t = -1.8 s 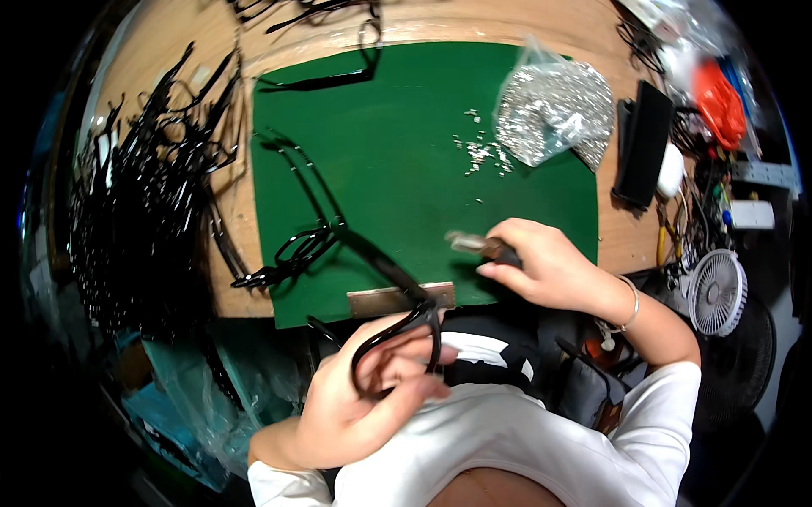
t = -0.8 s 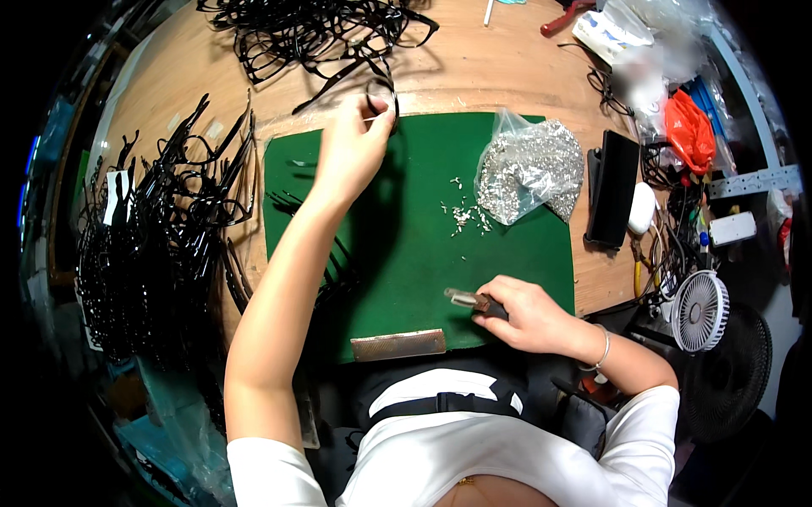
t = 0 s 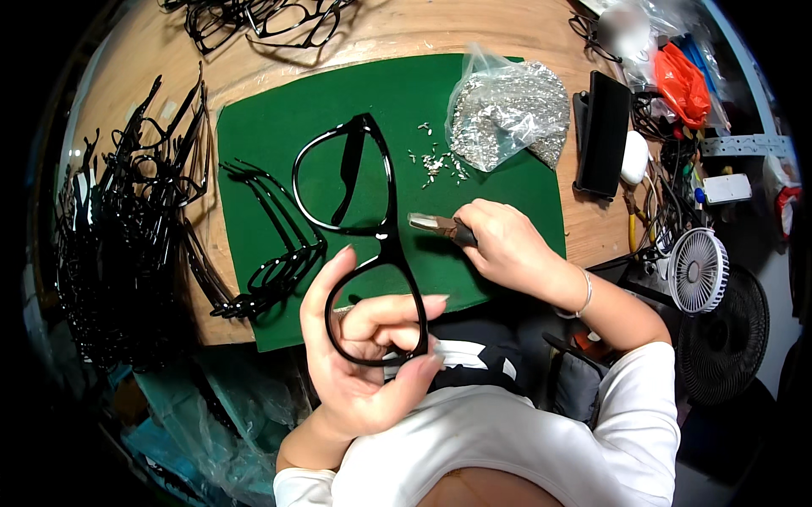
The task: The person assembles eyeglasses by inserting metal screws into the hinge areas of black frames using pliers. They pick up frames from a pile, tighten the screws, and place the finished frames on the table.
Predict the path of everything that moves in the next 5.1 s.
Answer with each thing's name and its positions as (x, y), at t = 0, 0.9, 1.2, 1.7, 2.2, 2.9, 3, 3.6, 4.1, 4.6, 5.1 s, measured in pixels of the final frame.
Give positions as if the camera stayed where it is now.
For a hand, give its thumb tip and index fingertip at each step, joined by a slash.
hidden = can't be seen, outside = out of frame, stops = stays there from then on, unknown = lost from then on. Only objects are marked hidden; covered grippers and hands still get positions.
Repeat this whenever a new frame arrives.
pliers with dark handles: (454, 231) (514, 234) (499, 243) (488, 254) (484, 334) (476, 237) (434, 225) (444, 192) (448, 203) (467, 228) (478, 315)
black eyeglass frame: (378, 236) (429, 197) (419, 203) (403, 213) (382, 230) (386, 224) (390, 232) (383, 322) (415, 320) (425, 315) (398, 354)
left hand: (434, 359)/(335, 246) (484, 295)/(418, 204) (481, 313)/(395, 203) (465, 326)/(379, 215) (434, 348)/(357, 232) (439, 326)/(370, 220) (441, 329)/(376, 222) (369, 395)/(385, 341) (435, 338)/(418, 278) (450, 335)/(428, 274) (419, 378)/(424, 313)
right hand: (465, 242)/(465, 225) (482, 278)/(486, 277) (484, 293)/(479, 302) (463, 301)/(458, 304) (481, 369)/(483, 354) (478, 266)/(472, 233) (451, 237)/(441, 197) (452, 208)/(453, 192) (456, 221)/(460, 205) (435, 265)/(439, 271) (470, 347)/(476, 334)

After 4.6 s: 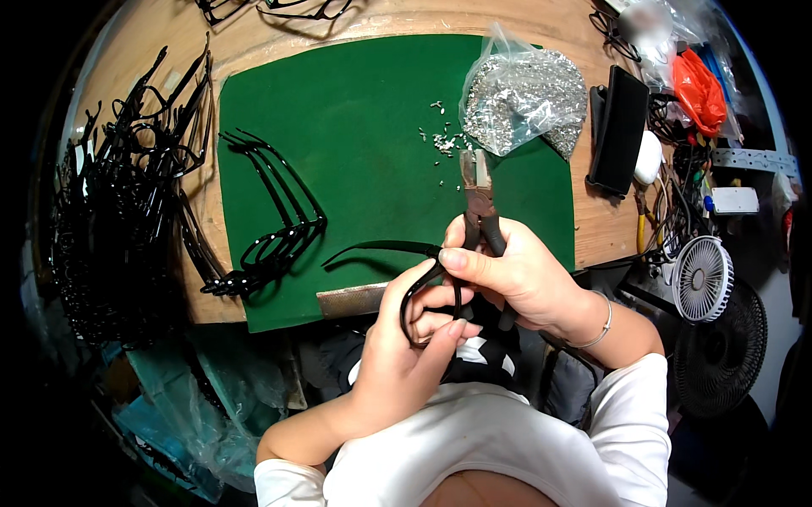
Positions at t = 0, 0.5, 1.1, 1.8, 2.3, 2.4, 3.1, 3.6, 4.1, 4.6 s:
pliers with dark handles: (481, 213) (486, 308) (483, 292) (478, 229) (462, 227) (452, 236) (456, 245) (482, 230) (467, 202) (513, 217)
black eyeglass frame: (429, 304) (399, 345) (414, 347) (309, 224) hidden hidden hidden hidden hidden hidden
black eyeglass frame: hidden hidden hidden hidden hidden outside (335, 51) (195, 262) (392, 249) (424, 185)
left hand: (454, 327)/(435, 260) (420, 371)/(430, 302) (436, 361)/(442, 295) (322, 245)/(319, 216) (358, 85)/(335, 39) outside (315, 62)/(297, 59) (133, 232)/(134, 189) (439, 365)/(368, 253) (472, 314)/(397, 182)
right hand: (446, 250)/(448, 258) (477, 341)/(482, 328) (480, 325)/(496, 297) (465, 254)/(475, 235) (452, 249)/(458, 227) (446, 260)/(448, 234) (449, 266)/(454, 237) (487, 248)/(491, 212) (479, 215)/(483, 206) (490, 242)/(502, 231)

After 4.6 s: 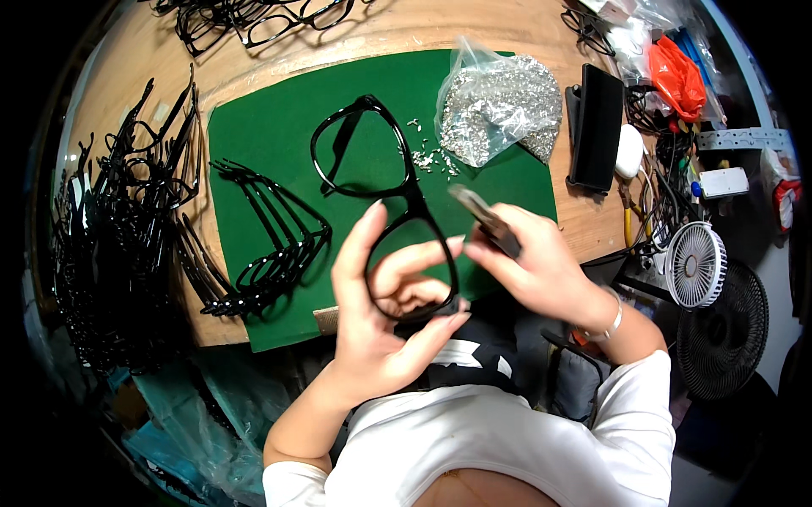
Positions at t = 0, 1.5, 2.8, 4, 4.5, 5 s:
pliers with dark handles: (492, 226) (471, 321) (424, 189) (500, 312) (479, 306) (464, 234)
black eyeglass frame: (398, 205) (394, 213) (408, 327) (409, 348) (415, 352) (424, 342)
left hand: (456, 321)/(372, 205) (441, 335)/(366, 216) (429, 372)/(436, 373) (429, 372)/(436, 304) (441, 368)/(440, 310) (446, 358)/(450, 291)
right hand: (471, 252)/(482, 240) (469, 348)/(495, 325) (438, 205)/(444, 191) (493, 343)/(490, 329) (473, 331)/(497, 308) (459, 261)/(467, 238)

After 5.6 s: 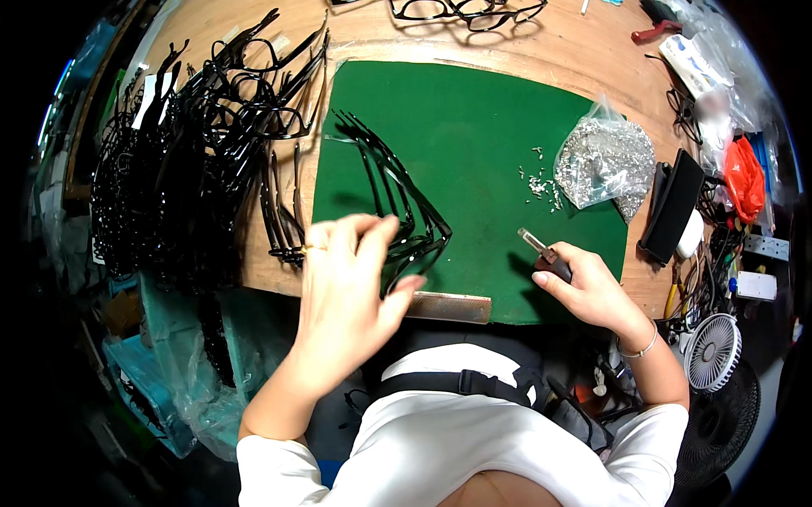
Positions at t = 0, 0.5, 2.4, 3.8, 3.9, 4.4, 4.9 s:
pliers with dark handles: (551, 259) (546, 248) (517, 252) (531, 221) (531, 221) (561, 263) (549, 260)
stack of black eyeglass frames: (387, 222) (333, 369) hidden hidden hidden hidden hidden
black eyeglass frame: hidden hidden (383, 202) (454, 207) (460, 207) (460, 206) (491, 208)
left hand: (402, 275)/(389, 217) (289, 393)/(302, 376) (340, 225)/(330, 201) (490, 314)/(426, 205) (495, 312)/(435, 209) (504, 306)/(456, 223) (522, 316)/(475, 206)
right hand: (538, 278)/(549, 268) (533, 265)/(546, 256) (541, 265)/(539, 230) (537, 240)/(548, 231) (538, 240)/(547, 230) (519, 293)/(522, 285) (522, 294)/(515, 298)

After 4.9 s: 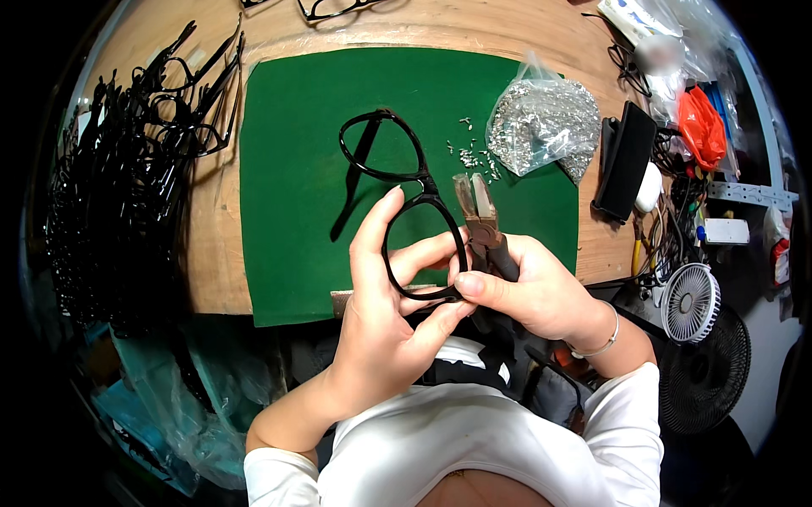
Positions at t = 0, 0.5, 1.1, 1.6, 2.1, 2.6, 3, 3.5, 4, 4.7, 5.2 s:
pliers with dark handles: (486, 237) (474, 239) (473, 260) (471, 258) (460, 326) (478, 231) (488, 208) (473, 184) (490, 189) (498, 220) (486, 213)
black eyeglass frame: (412, 190) (398, 195) (401, 206) (396, 206) (393, 214) (382, 199) (337, 259) (391, 291) (424, 299) (418, 300) (430, 306)
left hand: (468, 302)/(393, 192) (451, 312)/(376, 201) (453, 326)/(370, 208) (452, 324)/(370, 208) (427, 335)/(357, 216) (421, 313)/(357, 203) (385, 339)/(319, 268) (397, 320)/(411, 322) (438, 321)/(431, 274) (440, 324)/(416, 263) (453, 335)/(439, 266)
right hand: (460, 279)/(456, 284) (453, 288)/(445, 293) (447, 298)/(451, 307) (444, 303)/(446, 306) (459, 357)/(456, 331) (477, 258)/(477, 221) (490, 225)/(498, 189) (478, 202)/(486, 191) (492, 205)/(499, 195) (469, 248)/(476, 234) (451, 255)/(455, 262)

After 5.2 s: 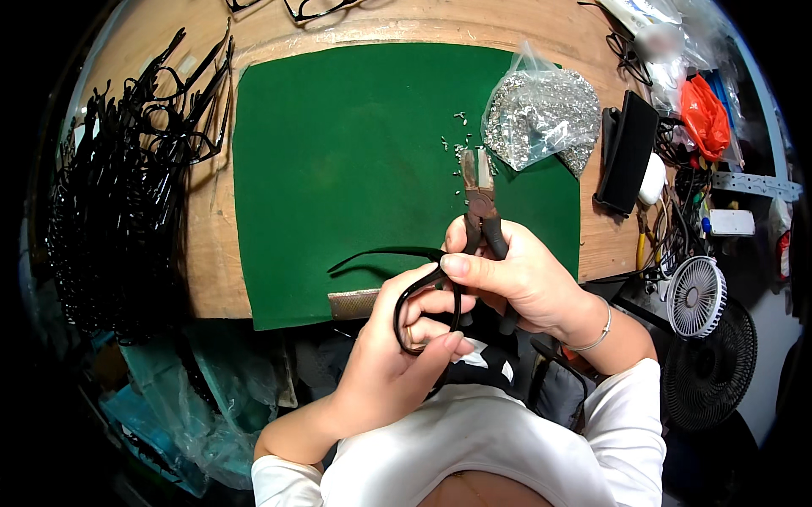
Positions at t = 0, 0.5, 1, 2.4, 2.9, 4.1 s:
pliers with dark handles: (482, 213) (496, 311) (479, 304) (491, 244) (487, 253) (553, 256)
black eyeglass frame: (426, 311) (402, 347) (411, 349) (303, 243) stops
black eyeglass frame: (327, 6) (327, 6) (327, 6) outside (536, 74) (468, 173)
left hand: (451, 338)/(437, 267) (424, 371)/(434, 306) (431, 368)/(437, 308) (317, 17)/(309, 5) (316, 163)/(339, 145) (493, 285)/(431, 189)
right hand: (446, 258)/(451, 265) (485, 346)/(490, 334) (471, 332)/(496, 309) (482, 268)/(483, 245) (501, 265)/(497, 225) (504, 276)/(508, 265)

